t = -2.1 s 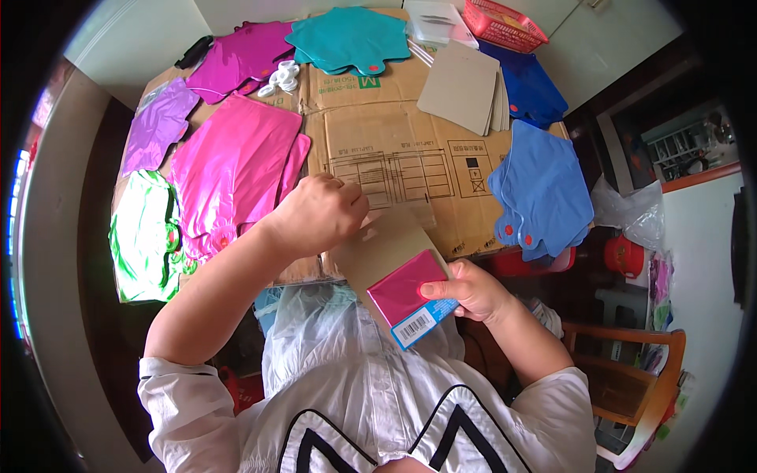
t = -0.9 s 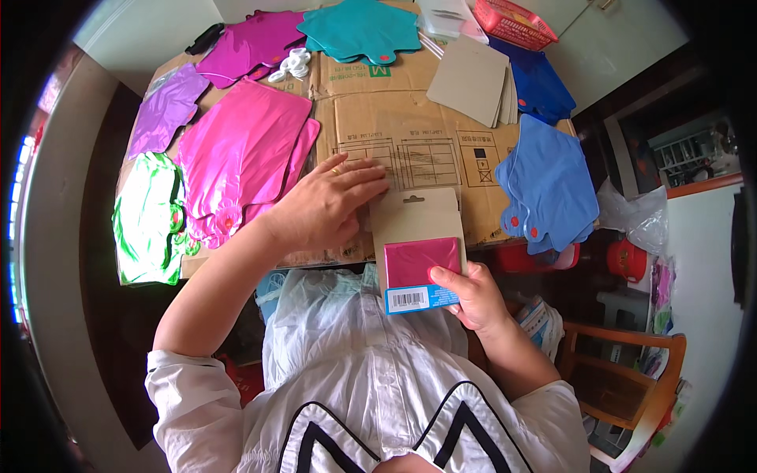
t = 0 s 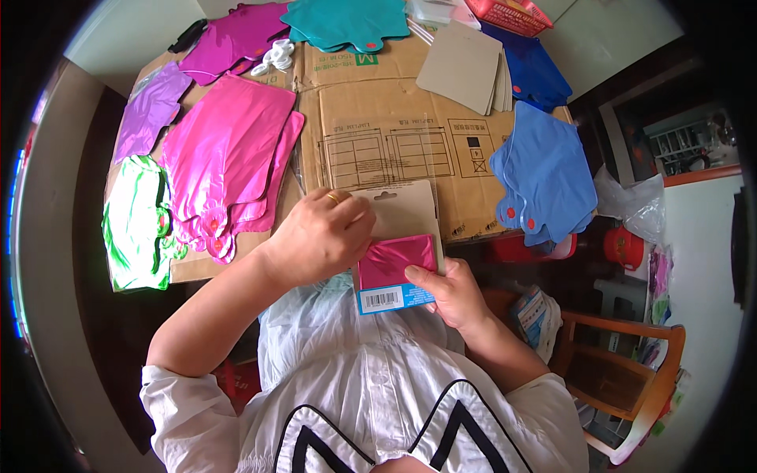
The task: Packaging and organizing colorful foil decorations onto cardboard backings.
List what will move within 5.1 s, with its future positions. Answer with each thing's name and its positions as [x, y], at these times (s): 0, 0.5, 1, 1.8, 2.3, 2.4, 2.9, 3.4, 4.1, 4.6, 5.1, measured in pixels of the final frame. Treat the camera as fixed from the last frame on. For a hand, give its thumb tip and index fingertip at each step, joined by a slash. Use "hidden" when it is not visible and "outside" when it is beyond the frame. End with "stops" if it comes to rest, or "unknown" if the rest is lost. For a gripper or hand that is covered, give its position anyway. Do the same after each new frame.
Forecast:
cardboard backing with folded pink foil balloon: [396, 246] [398, 241] [396, 247] [392, 243] [394, 241] [396, 239] [382, 239] [370, 248] [379, 246] [377, 235] [375, 231]
clear plastic packaging sleeve: [367, 169] [371, 165] [369, 168] [372, 167] [376, 170] [378, 171] [370, 182] [361, 197] [377, 232] stops
left hand: [357, 239]/[363, 223] [349, 220]/[366, 190] [347, 238]/[355, 223] [374, 218]/[370, 212] [375, 237]/[380, 220] [376, 243]/[384, 222] [366, 263]/[382, 241] [339, 279]/[363, 248] [361, 269]/[372, 261] [329, 257]/[370, 255] [363, 266]/[381, 260]
right hand: [408, 267]/[409, 282] [413, 258]/[409, 272] [411, 266]/[406, 275] [404, 263]/[401, 270] [401, 262]/[398, 270] [401, 262]/[397, 269] [393, 266]/[391, 273] [390, 269]/[390, 267] [412, 276]/[440, 252] [405, 284]/[393, 268] [407, 280]/[392, 264]

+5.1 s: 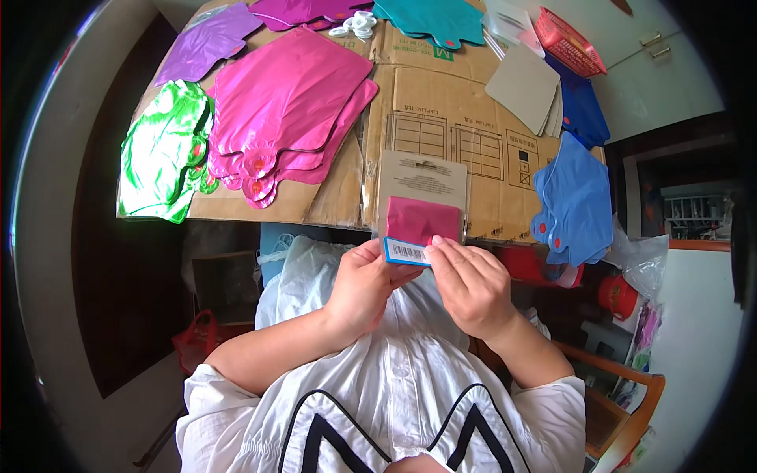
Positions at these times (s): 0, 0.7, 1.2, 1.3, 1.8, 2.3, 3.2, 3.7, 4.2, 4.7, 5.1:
cardboard backing with folded pink foil balloon: [423, 212] [419, 204] [424, 202] [424, 205] [424, 211] [419, 206] [418, 199] [422, 195] [415, 196] stops
clear plastic packaging sleeve: [423, 209] [419, 200] [424, 201] [424, 204] [425, 211] [420, 207] [418, 199] [422, 195] [415, 196] stops
left hand: [404, 243]/[422, 241] [389, 247]/[407, 240] [390, 239]/[405, 241] [390, 241]/[407, 245] [385, 245]/[399, 253] [387, 241]/[380, 221] [418, 256]/[433, 227] [427, 255]/[440, 232] [416, 256]/[435, 233] [418, 254]/[437, 232] [412, 255]/[436, 232]
right hand: [443, 266]/[436, 246] [435, 263]/[428, 241] [460, 243]/[478, 222] [458, 249]/[469, 230] [448, 256]/[446, 259] [439, 255]/[441, 256] [440, 248]/[440, 246] [438, 249]/[440, 246] [433, 251]/[435, 247] [432, 250]/[434, 244] [435, 244]/[435, 243]

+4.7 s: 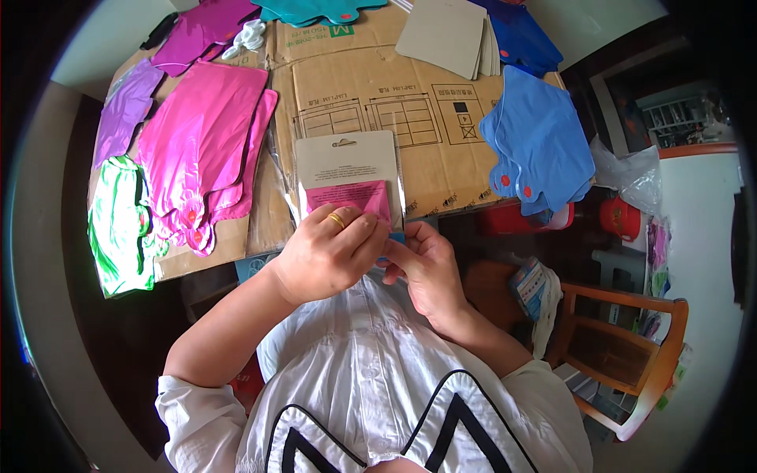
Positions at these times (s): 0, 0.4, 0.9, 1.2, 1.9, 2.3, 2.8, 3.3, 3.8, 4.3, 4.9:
cardboard backing with folded pink foil balloon: [348, 192] [346, 189] [356, 191] [363, 193] [360, 193] [359, 193] [357, 169] [347, 182] [341, 154] stops
clear plastic packaging sleeve: [348, 192] [346, 190] [356, 193] [364, 195] [362, 198] [360, 198] [358, 173] [348, 184] [341, 157] stops
left hand: [367, 252]/[378, 225] [361, 255]/[378, 225] [311, 256]/[321, 229] [332, 288]/[326, 263] [346, 262]/[358, 256] [354, 262]/[365, 267] [344, 185]/[322, 117] [388, 215]/[371, 142] [374, 205]/[376, 150] [373, 213]/[367, 154] [379, 217]/[378, 154]
right hand: [384, 242]/[387, 233] [385, 235]/[388, 232] [401, 234]/[399, 234] [408, 234]/[409, 239] [407, 247]/[398, 246] [400, 243]/[388, 241] [395, 219]/[383, 219] [396, 231]/[388, 245] [387, 212]/[372, 224] [426, 42]/[436, 51] outside

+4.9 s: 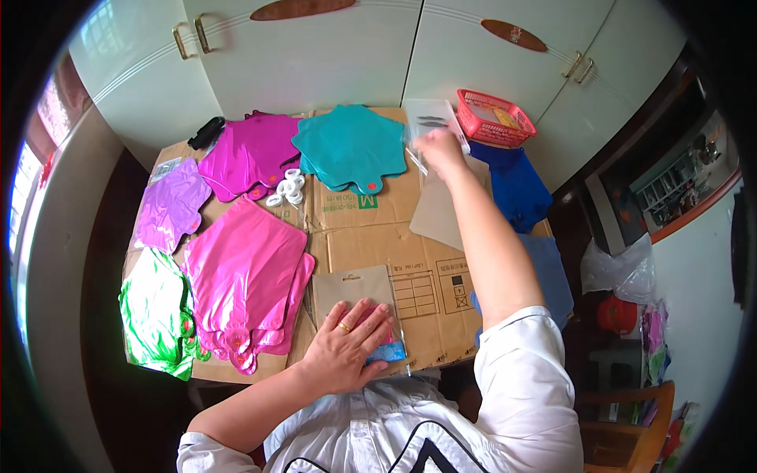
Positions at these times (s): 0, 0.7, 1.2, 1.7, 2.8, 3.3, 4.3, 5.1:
thin white straw: [419, 158] [440, 335] [405, 384] [396, 354] [388, 317] [388, 315] [388, 316] [398, 323]
left hand: [386, 365]/[388, 319] [377, 364]/[379, 343] [375, 358]/[376, 353] [377, 356]/[375, 350] [379, 360]/[376, 352] [379, 359]/[377, 352] [379, 360]/[384, 348] [378, 363]/[394, 355]
right hand: [414, 144]/[417, 143] [475, 337]/[469, 330] [420, 410]/[416, 404] [403, 394]/[394, 376] [408, 355]/[405, 345] [404, 361]/[402, 347] [427, 374]/[431, 364] [421, 369]/[421, 363]

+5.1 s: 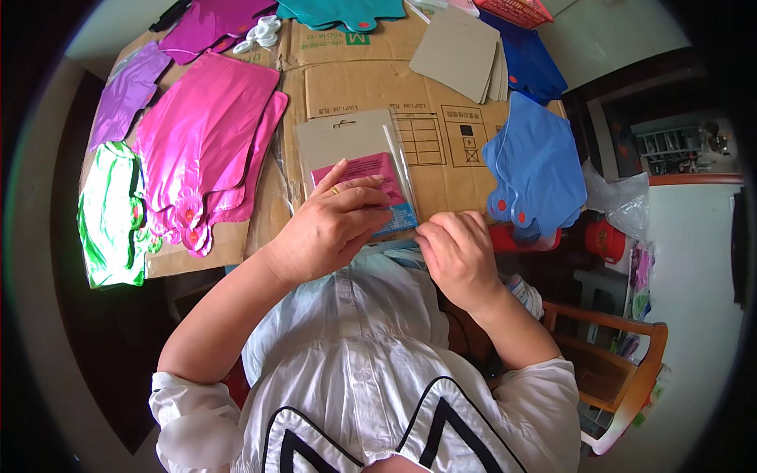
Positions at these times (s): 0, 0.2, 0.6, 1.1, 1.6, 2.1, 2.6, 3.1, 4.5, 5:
thin clear adhesive liner strip: hidden hidden hidden [410, 250] [406, 343] [388, 318] [372, 294] [389, 261] hidden hidden
right hand: [423, 239]/[424, 229] [422, 245]/[426, 233] [420, 239]/[424, 231] [423, 240]/[426, 234] [398, 333]/[404, 324] [368, 312]/[384, 279] [356, 332]/[370, 328] [389, 263]/[377, 273] [320, 303]/[322, 300] [347, 194]/[338, 178]

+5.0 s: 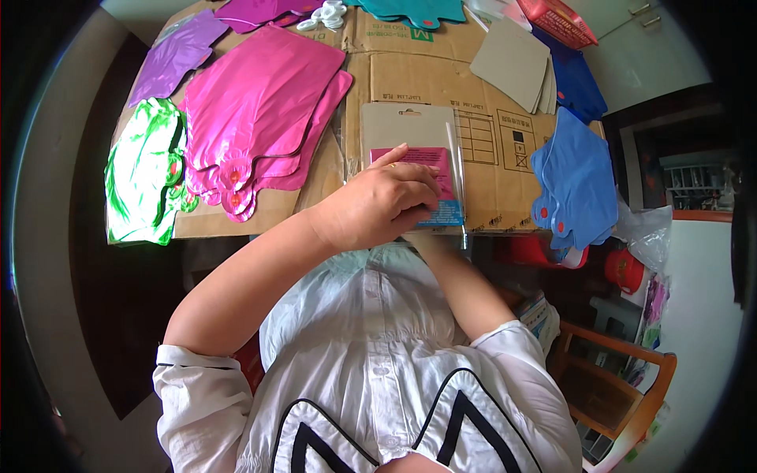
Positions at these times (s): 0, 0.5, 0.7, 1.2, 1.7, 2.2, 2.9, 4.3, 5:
cardboard backing with folded pink foil balloon: [410, 164] [410, 168] [408, 168] [412, 171] [412, 171] [409, 170] [411, 172] [401, 175] [403, 178]
thin white straw: [454, 166] [452, 169] [450, 169] [454, 171] [454, 171] [452, 169] [454, 175] [441, 184] [442, 179]
left hand: [421, 215]/[431, 208] [415, 220]/[428, 212] [410, 221]/[423, 213] [360, 289]/[356, 271] [325, 237]/[325, 205] [353, 257]/[367, 234] [361, 220]/[375, 176] [440, 240]/[443, 171] [445, 205]/[442, 136]
right hand: [394, 183]/[387, 167] [432, 259]/[433, 230] [449, 260]/[448, 239] [411, 227]/[391, 217] [460, 291]/[461, 267] [451, 239]/[455, 217] [458, 217]/[473, 194] [434, 238]/[418, 249] [432, 232]/[409, 245]

